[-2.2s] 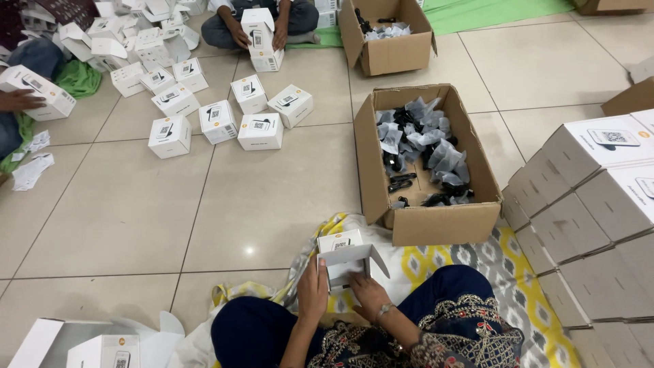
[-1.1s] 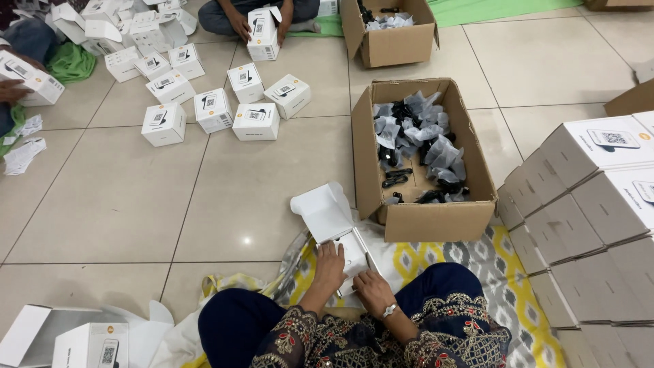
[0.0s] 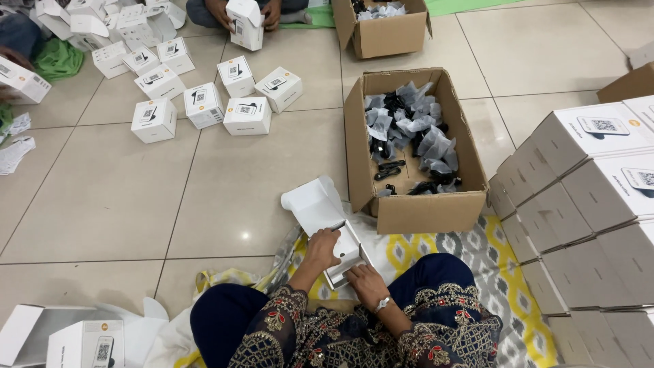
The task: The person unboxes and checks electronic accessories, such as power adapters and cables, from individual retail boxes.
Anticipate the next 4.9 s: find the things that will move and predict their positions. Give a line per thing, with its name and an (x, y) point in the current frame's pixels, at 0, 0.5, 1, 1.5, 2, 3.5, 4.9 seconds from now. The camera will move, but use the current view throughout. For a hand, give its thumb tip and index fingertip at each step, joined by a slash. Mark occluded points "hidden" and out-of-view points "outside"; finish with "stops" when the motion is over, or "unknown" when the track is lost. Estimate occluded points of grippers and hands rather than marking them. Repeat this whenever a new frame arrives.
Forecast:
coiled black cable: hidden hidden hidden hidden hidden (394, 176) (321, 237)
left hand: (336, 260)/(337, 235) (340, 264)/(338, 235) (335, 263)/(338, 239) (344, 268)/(350, 260) (339, 248)/(356, 242) (391, 178)/(388, 170) (311, 230)/(323, 233)
right hand: (353, 281)/(350, 276) (352, 282)/(346, 271) (354, 283)/(350, 279) (354, 284)/(348, 276) (377, 258)/(371, 249) (406, 192)/(410, 189) (348, 245)/(349, 226)

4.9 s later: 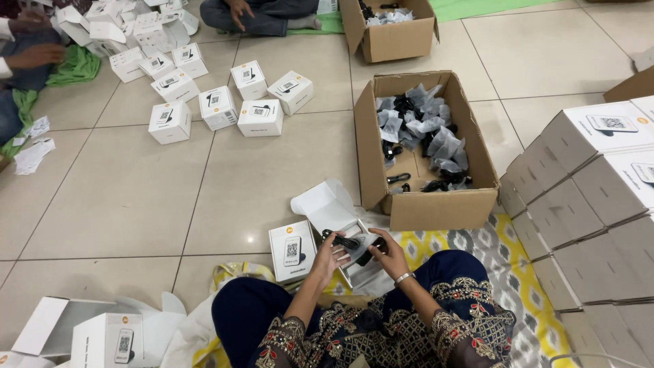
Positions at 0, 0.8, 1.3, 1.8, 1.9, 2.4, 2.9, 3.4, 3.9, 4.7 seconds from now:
coiled black cable: (371, 251) (365, 247) (349, 250) (354, 250) (354, 250) (354, 250) hidden hidden hidden hidden
coiled black cable: (341, 240) (312, 230) (321, 247) (386, 242) (400, 245) (407, 245) (416, 244) stops
power adapter in translucent wrap: (356, 246) (317, 240) (326, 256) (422, 229) (438, 229) (384, 260) (364, 255) (356, 259) (352, 256) (351, 250)
left hand: (332, 233)/(343, 236) (303, 228)/(315, 227) (311, 240)/(323, 242) (380, 232)/(389, 234) (397, 230)/(396, 229) (383, 270)/(378, 251) (365, 264)/(358, 258) (359, 277)/(341, 252) (351, 269)/(340, 252) (349, 264)/(342, 248)
right hand: (368, 248)/(369, 229) (366, 247)/(363, 223) (356, 242)/(352, 228) (422, 233)/(425, 227) (440, 233)/(443, 227) (388, 242)/(400, 230) (364, 271)/(358, 243) (365, 267)/(355, 248) (364, 265)/(353, 246) (360, 275)/(356, 245)

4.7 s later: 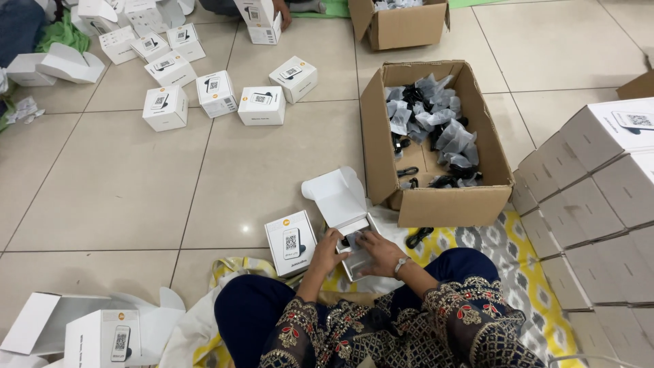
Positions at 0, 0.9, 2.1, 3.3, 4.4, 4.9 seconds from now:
white retail box with QR code picture: (358, 249) (357, 246) (361, 245) (359, 256) (364, 235) (363, 241)
left hand: (348, 256)/(342, 239) (344, 241)/(326, 222) (306, 220)/(332, 211) (343, 248)/(333, 242) (340, 228)/(333, 219) (346, 258)/(331, 228)
right hand: (360, 267)/(357, 236) (369, 254)/(368, 221) (374, 260)/(376, 251) (373, 250)/(379, 244) (391, 222)/(391, 220) (380, 250)/(386, 216)

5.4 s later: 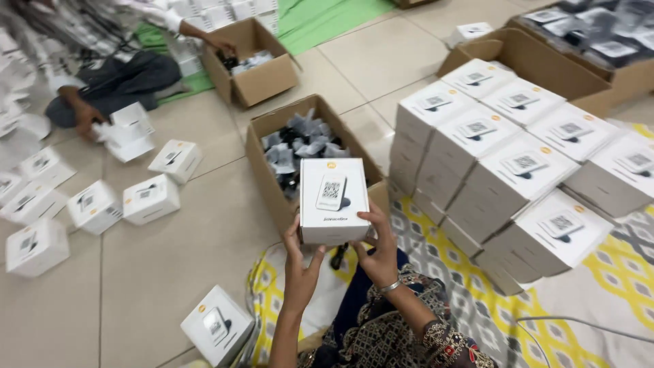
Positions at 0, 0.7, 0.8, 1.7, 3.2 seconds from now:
white retail box with QR code picture: (333, 199) (585, 206) (585, 203) hidden hidden
white retail box with QR code picture: (218, 325) hidden hidden (224, 312) (288, 284)
left hand: (324, 249)/(298, 218) (511, 252)/(512, 215) (498, 252)/(496, 216) (235, 311)/(199, 314) (254, 296)/(240, 297)
right hand: (350, 245)/(359, 216) (565, 247)/(612, 234) (564, 246)/(608, 231) (274, 321)/(269, 293) (313, 285)/(314, 279)

